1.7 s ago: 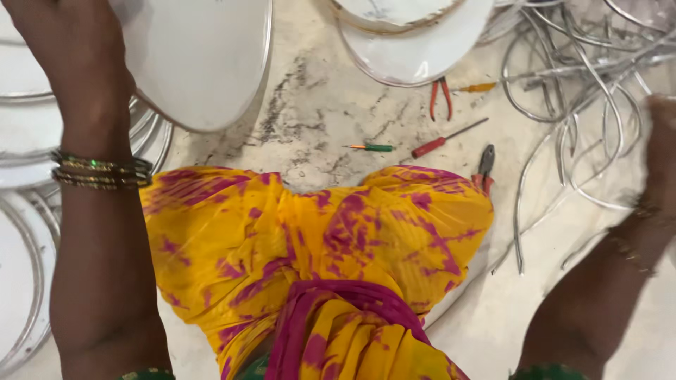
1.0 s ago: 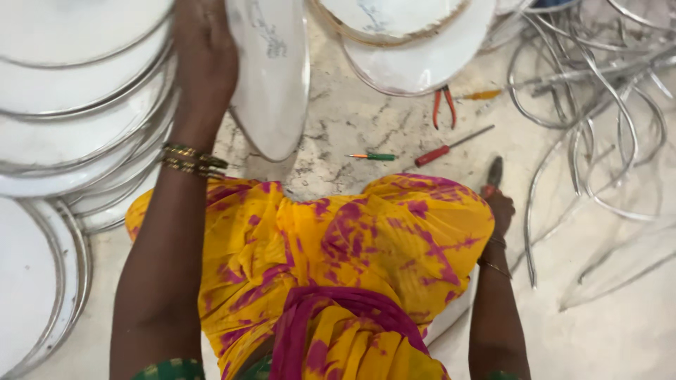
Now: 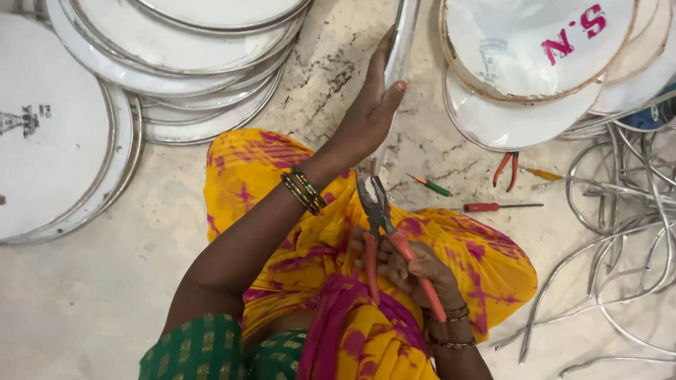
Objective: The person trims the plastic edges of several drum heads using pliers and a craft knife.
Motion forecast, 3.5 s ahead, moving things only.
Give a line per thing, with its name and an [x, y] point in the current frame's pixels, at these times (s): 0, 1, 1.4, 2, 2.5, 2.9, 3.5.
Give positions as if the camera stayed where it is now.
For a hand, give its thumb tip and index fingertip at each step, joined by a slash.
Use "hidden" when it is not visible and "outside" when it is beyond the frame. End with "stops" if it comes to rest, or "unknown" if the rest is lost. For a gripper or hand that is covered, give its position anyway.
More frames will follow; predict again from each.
white drum head with metal rim: [397, 69] [393, 78] [405, 64] [432, 62] [422, 53] stops
large red-handled pliers: [387, 234] [383, 222] [387, 210] [397, 205] [385, 204] stops
left hand: [406, 83]/[389, 31] [407, 93]/[388, 42] [413, 55]/[408, 27] [450, 39]/[443, 26] [435, 41]/[430, 24] [429, 44]/[427, 13] [429, 42]/[426, 15]
right hand: [416, 262]/[405, 272] [407, 248]/[383, 237] [392, 221]/[369, 205] [395, 218]/[376, 189] [390, 225]/[365, 191] [389, 220]/[371, 197] [391, 215]/[371, 203]

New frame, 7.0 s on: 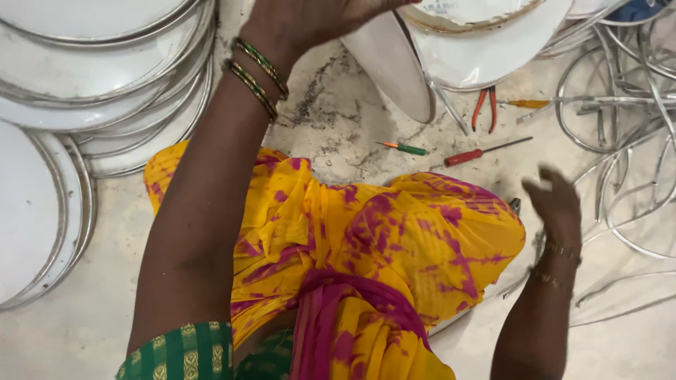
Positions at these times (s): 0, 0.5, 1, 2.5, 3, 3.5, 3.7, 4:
white drum head with metal rim: hidden hidden [358, 4] [354, 93] [381, 101] [394, 106] [392, 99] [346, 88]
green and orange craft knife: hidden [402, 157] [416, 105] [486, 129] [557, 143] [574, 146] [582, 131] [537, 74]
right hand: [524, 184]/[542, 169] [404, 151]/[408, 151] [418, 114]/[424, 116] [473, 129]/[470, 115] [528, 143]/[532, 157] [545, 147]/[551, 135] [550, 134]/[555, 123] [509, 86]/[513, 72]

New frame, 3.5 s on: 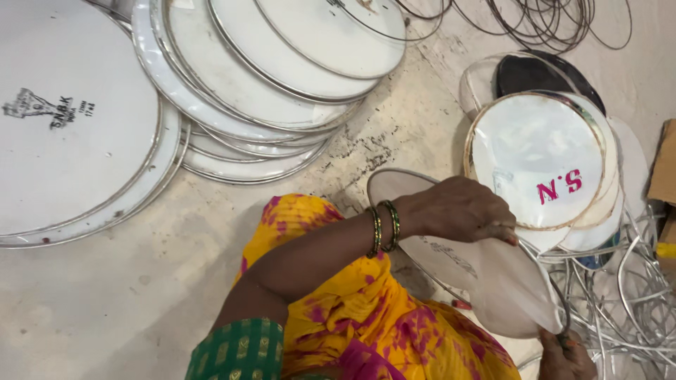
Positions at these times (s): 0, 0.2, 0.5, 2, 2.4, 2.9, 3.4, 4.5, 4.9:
white drum head with metal rim: [467, 253] [472, 250] [451, 229] [444, 231] [492, 267] [503, 277] [502, 282] [458, 266] [453, 266]
green and orange craft knife: [565, 340] [577, 333] [570, 285] [554, 296] [555, 325] [640, 367] [588, 329] [531, 265] [523, 252]
left hand: [513, 244]/[502, 233] [512, 238]/[508, 224] [486, 191]/[476, 189] [428, 119]/[428, 123] [576, 255]/[597, 205] [532, 236]/[525, 225] [537, 247]/[526, 237] [493, 202]/[468, 198] [487, 201]/[463, 200]
right hand: [545, 331]/[550, 323] [554, 324]/[559, 318] [550, 283]/[554, 275] [536, 285]/[542, 277] [540, 315]/[547, 303] [640, 368]/[633, 339] [579, 329]/[590, 318] [526, 264]/[535, 261] [519, 255]/[527, 253]

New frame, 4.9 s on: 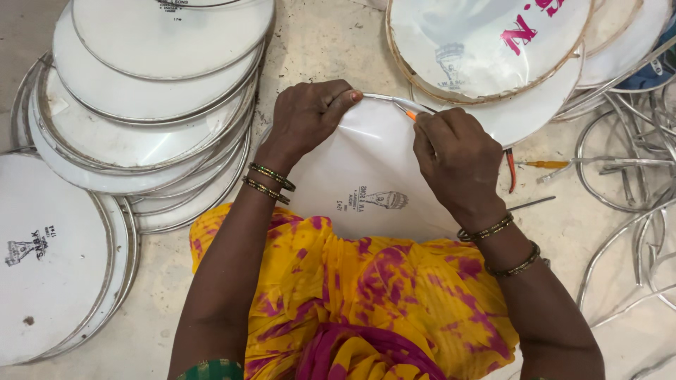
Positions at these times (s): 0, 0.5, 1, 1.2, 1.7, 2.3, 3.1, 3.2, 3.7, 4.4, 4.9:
white drum head with metal rim: [375, 177] [378, 178] [381, 179] [375, 179] [373, 176] [375, 177] [374, 175] [373, 175] [376, 182] [350, 234] [341, 238]
green and orange craft knife: [419, 121] [420, 120] [410, 120] [416, 135] [411, 125] [413, 120] [414, 121] [419, 125] [402, 121] [421, 241] [405, 264]
left hand: [358, 94]/[348, 106] [360, 99]/[351, 109] [356, 101]/[349, 111] [354, 97]/[339, 112] [353, 96]/[334, 114] [359, 110]/[340, 115] [371, 114]/[334, 113] [371, 116]/[334, 115] [376, 129]/[336, 125] [329, 237]/[306, 237] [327, 247]/[305, 249]
right hand: [420, 127]/[421, 121] [424, 126]/[424, 123] [413, 124]/[419, 125] [419, 141]/[419, 135] [414, 134]/[414, 131] [417, 126]/[419, 124] [417, 124]/[419, 123] [415, 127]/[419, 124] [407, 130]/[411, 125] [453, 261]/[422, 230] [446, 284]/[408, 256]

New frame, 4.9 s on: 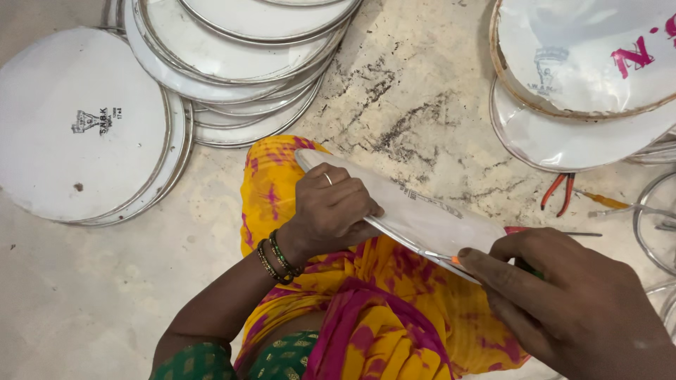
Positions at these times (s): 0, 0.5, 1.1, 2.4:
white drum head with metal rim: [407, 214] [418, 210] [424, 202] [414, 210]
green and orange craft knife: [463, 263] [457, 242] [487, 234] [465, 253]
left hand: [388, 218]/[367, 213] [389, 197]/[370, 197] [404, 192]/[379, 189] [390, 207]/[373, 205]
right hand: [500, 297]/[472, 256] [469, 275]/[459, 247] [508, 266]/[498, 234] [487, 293]/[476, 258]

